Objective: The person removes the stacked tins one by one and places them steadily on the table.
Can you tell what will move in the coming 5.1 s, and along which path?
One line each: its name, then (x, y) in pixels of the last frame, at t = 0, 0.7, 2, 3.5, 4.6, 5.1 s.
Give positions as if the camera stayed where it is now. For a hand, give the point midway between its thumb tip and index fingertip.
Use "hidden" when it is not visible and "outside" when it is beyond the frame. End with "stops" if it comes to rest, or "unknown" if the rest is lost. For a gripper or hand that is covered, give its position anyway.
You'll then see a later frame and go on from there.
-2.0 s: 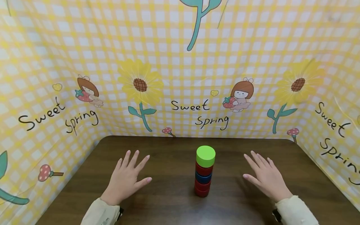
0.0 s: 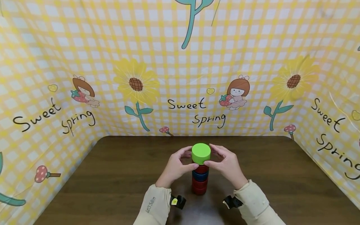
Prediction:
green round tin: (201, 153) (201, 153) (226, 157) (224, 175) (221, 181) (223, 182)
right hand: (200, 152) (196, 153) (221, 157) (220, 173) (217, 180) (219, 182)

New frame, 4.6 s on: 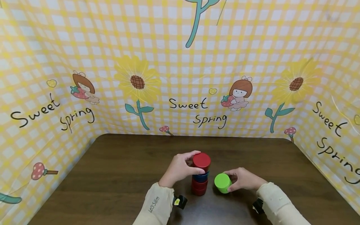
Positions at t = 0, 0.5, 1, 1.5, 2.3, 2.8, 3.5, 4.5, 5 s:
left hand: (196, 160) (196, 160) (196, 160) (197, 159) (195, 162) (195, 166) stops
right hand: (217, 181) (220, 184) (222, 184) (226, 180) (213, 163) (202, 160) (196, 160) (196, 161) (201, 159)

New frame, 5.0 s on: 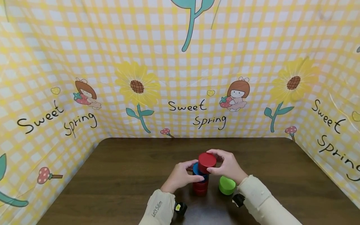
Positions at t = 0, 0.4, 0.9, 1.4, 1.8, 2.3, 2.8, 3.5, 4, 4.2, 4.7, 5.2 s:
red round tin: (207, 162) (218, 163) (226, 164) (233, 165) (243, 166) (253, 169) (252, 170) (248, 176) (246, 179) (246, 181) stops
right hand: (200, 159) (210, 160) (218, 161) (226, 162) (235, 163) (246, 166) (245, 167) (241, 175) (239, 178) (239, 179) stops

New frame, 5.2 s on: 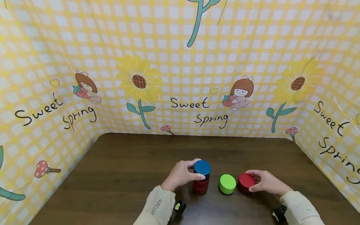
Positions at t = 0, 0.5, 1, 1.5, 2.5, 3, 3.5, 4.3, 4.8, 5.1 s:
red round tin: (246, 182) (254, 186) stops
left hand: (197, 166) (197, 167) (196, 167) (194, 167) (193, 171) stops
right hand: (239, 181) (242, 178) (243, 170) (231, 164) (207, 164) (201, 165) (198, 165) (195, 166) (197, 166) (199, 165)

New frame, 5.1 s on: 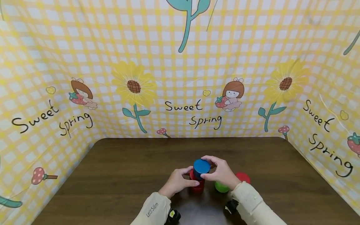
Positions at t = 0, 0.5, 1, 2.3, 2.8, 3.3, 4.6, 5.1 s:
blue round tin: (201, 169) (204, 168) (210, 168) (226, 168) (234, 167) (241, 169) (256, 170) (261, 170)
right hand: (194, 166) (197, 165) (202, 165) (219, 164) (226, 164) (233, 166) (248, 167) (253, 167)

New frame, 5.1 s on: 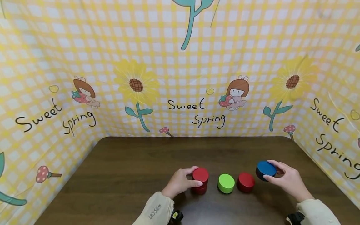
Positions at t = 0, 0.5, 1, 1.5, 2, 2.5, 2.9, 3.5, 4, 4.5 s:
blue round tin: (266, 171) (269, 171) (268, 173) (266, 176) (266, 178) (265, 180) (265, 182) stops
right hand: (258, 167) (261, 168) (260, 170) (258, 173) (258, 174) (257, 176) (257, 177) stops

